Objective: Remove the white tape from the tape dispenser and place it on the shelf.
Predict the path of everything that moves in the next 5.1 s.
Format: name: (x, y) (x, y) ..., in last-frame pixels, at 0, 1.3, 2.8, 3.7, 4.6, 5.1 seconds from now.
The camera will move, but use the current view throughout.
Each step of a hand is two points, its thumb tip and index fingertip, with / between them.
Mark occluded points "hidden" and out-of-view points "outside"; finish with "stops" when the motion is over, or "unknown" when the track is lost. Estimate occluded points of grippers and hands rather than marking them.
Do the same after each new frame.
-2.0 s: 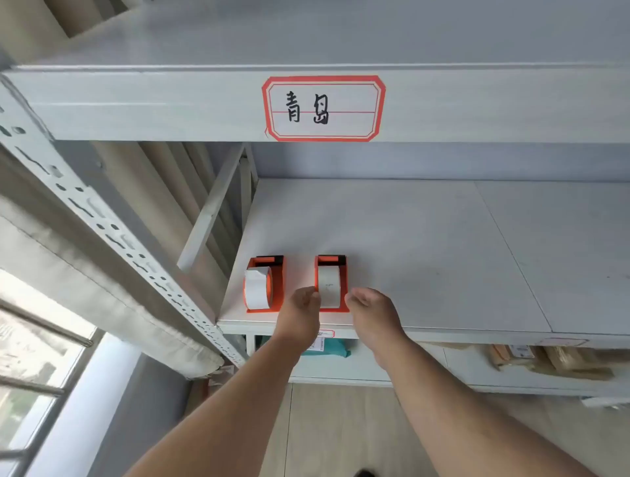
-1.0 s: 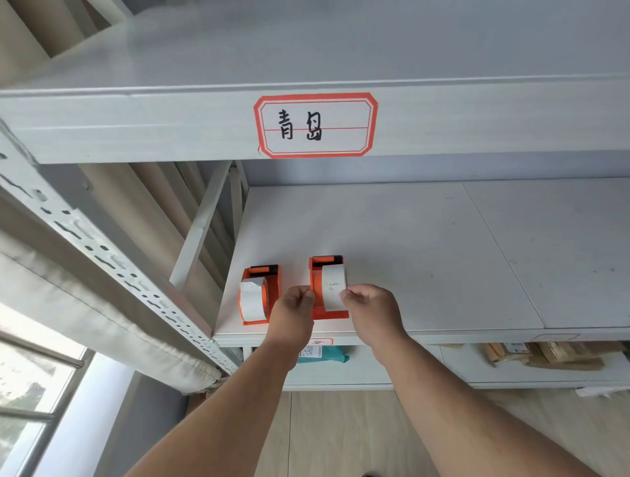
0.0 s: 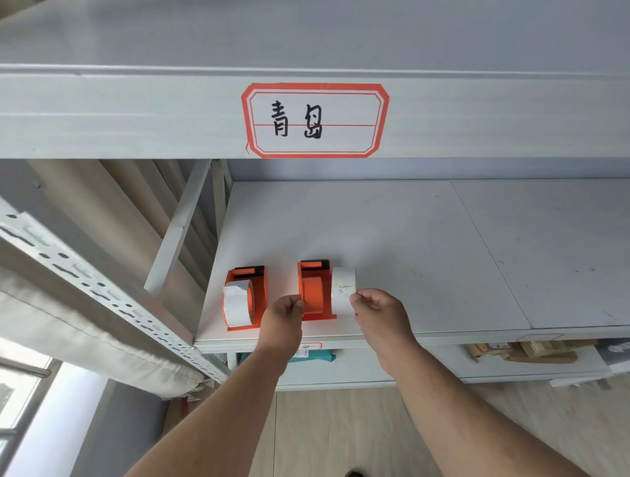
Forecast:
white tape roll: (344, 290) outside outside outside outside outside
left hand: (299, 301)/(306, 300) outside outside outside outside outside
right hand: (353, 293)/(350, 294) outside outside outside outside outside

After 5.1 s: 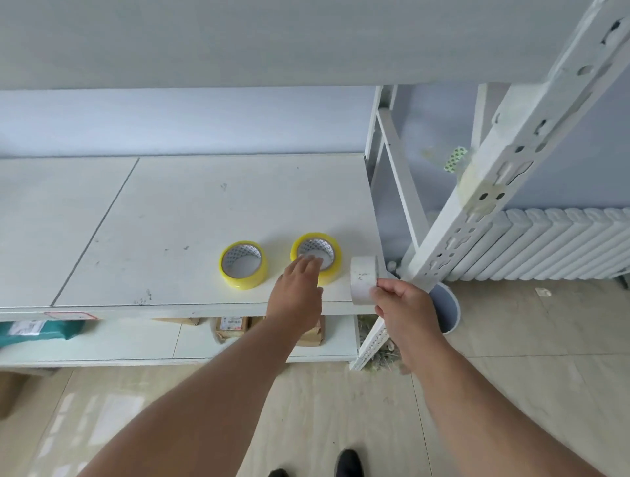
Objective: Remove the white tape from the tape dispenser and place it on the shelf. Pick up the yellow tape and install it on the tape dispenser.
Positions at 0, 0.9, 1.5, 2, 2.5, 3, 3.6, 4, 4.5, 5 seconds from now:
white tape roll: (363, 279) (337, 258) (337, 262) (337, 262) hidden hidden hidden hidden hidden hidden
yellow tape roll: (316, 257) (280, 254) (255, 261) outside outside hidden outside outside outside outside
left hand: (317, 286)/(317, 257) (282, 267)/(278, 258) (261, 281)/(259, 269) outside outside unknown
right hand: (370, 287)/(370, 281) (350, 278)/(342, 283) (265, 278)/(240, 273) outside outside unknown

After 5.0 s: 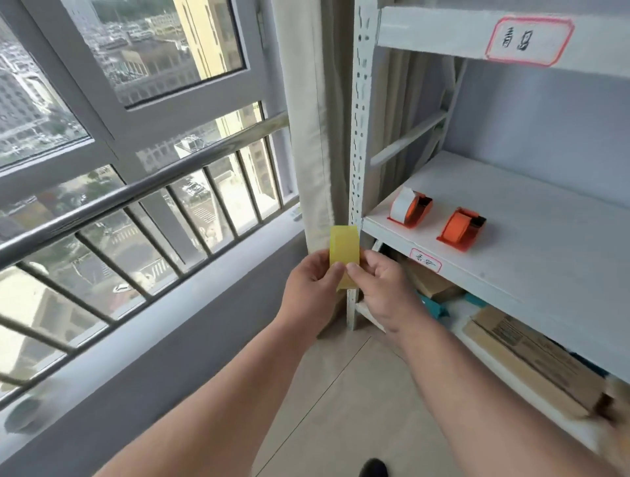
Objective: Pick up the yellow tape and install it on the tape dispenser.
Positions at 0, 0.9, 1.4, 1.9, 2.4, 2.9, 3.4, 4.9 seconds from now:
yellow tape roll: (345, 254) (416, 223) (441, 253) (489, 237) (486, 224) (460, 220) (455, 223) (452, 226)
left hand: (338, 262)/(345, 253) (401, 234)/(411, 210) (421, 233)/(461, 231) (435, 223)/(436, 217) (458, 214)/(461, 223) (447, 214)/(461, 224) (446, 214)/(458, 221) (441, 213)/(454, 226)
right hand: (346, 261)/(336, 247) (418, 227)/(410, 232) (464, 237)/(449, 252) (501, 242)/(496, 234) (495, 230)/(492, 222) (468, 225)/(457, 221) (446, 245)/(462, 209) (452, 242)/(456, 235)

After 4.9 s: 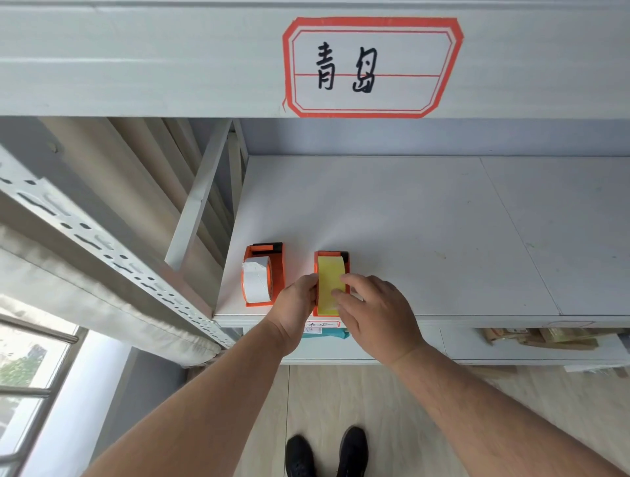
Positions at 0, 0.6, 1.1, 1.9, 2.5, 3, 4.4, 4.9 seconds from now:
yellow tape roll: (331, 285) (330, 286) (333, 290) (330, 298) (329, 300) (329, 301) stops
left hand: (310, 275)/(330, 280) (310, 267)/(329, 280) (340, 265)/(342, 282) (337, 275)/(339, 291) (332, 272)/(337, 293) (330, 269)/(336, 284) (339, 274)/(339, 288) (338, 276)/(338, 289)
right hand: (343, 309)/(342, 297) (339, 258)/(335, 270) (351, 238)/(345, 252) (363, 220)/(359, 228) (379, 272)/(376, 266) (361, 267)/(369, 267) (371, 257)/(368, 257) (352, 246)/(357, 253)

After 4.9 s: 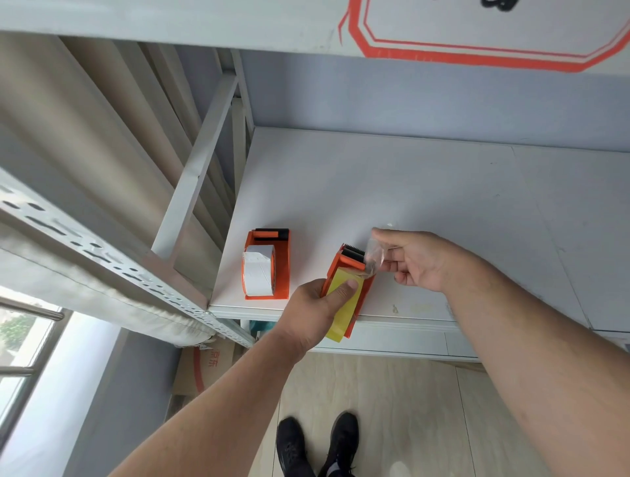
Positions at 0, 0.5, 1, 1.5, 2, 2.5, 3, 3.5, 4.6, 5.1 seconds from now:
yellow tape roll: (344, 303) (343, 303) (343, 303) (342, 304) (341, 305) (342, 305) (344, 307) (345, 309) (349, 316) (345, 316)
left hand: (352, 275)/(351, 288) (352, 280)/(352, 286) (348, 279)/(348, 287) (351, 277)/(349, 286) (344, 273)/(347, 286) (349, 277)/(350, 289) (349, 280)/(350, 289) (352, 285)/(354, 295) (359, 303)/(353, 310) (349, 298)/(351, 305)
right hand: (369, 239)/(374, 247) (373, 258)/(371, 252) (375, 247)/(375, 250) (387, 242)/(386, 247) (385, 292)/(384, 297) (386, 260)/(383, 263) (397, 249)/(391, 246) (369, 259)/(377, 260) (374, 246)/(379, 242) (371, 238)/(373, 236)

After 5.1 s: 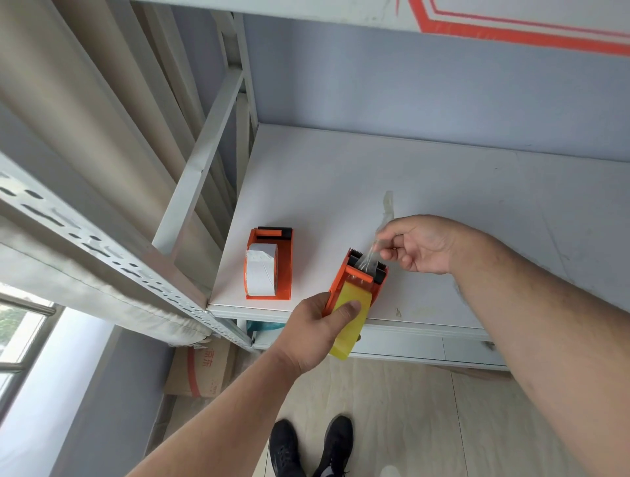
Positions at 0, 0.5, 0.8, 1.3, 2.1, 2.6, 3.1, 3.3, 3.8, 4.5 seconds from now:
orange tape dispenser: (354, 295) (356, 294) (357, 295) (361, 280) (362, 291) (352, 249) (342, 215) (342, 226) (350, 234) (341, 249)
yellow tape roll: (349, 319) (350, 319) (351, 320) (348, 307) (342, 317) (334, 268) (334, 228) (337, 239) (347, 249) (346, 269)
left hand: (354, 301)/(355, 308) (355, 298)/(357, 305) (357, 300)/(358, 308) (359, 291)/(368, 301) (385, 310)/(375, 310) (341, 243)/(354, 275) (350, 204)/(352, 221) (345, 216)/(353, 231) (356, 230)/(363, 240) (360, 259)/(358, 260)
right hand: (377, 240)/(379, 238) (382, 225)/(383, 223) (387, 205)/(388, 214) (379, 198)/(379, 205) (381, 223)/(381, 226) (391, 240)/(387, 232) (337, 279)/(338, 282) (339, 287)/(338, 287) (343, 294)/(341, 286) (371, 286)/(349, 289)

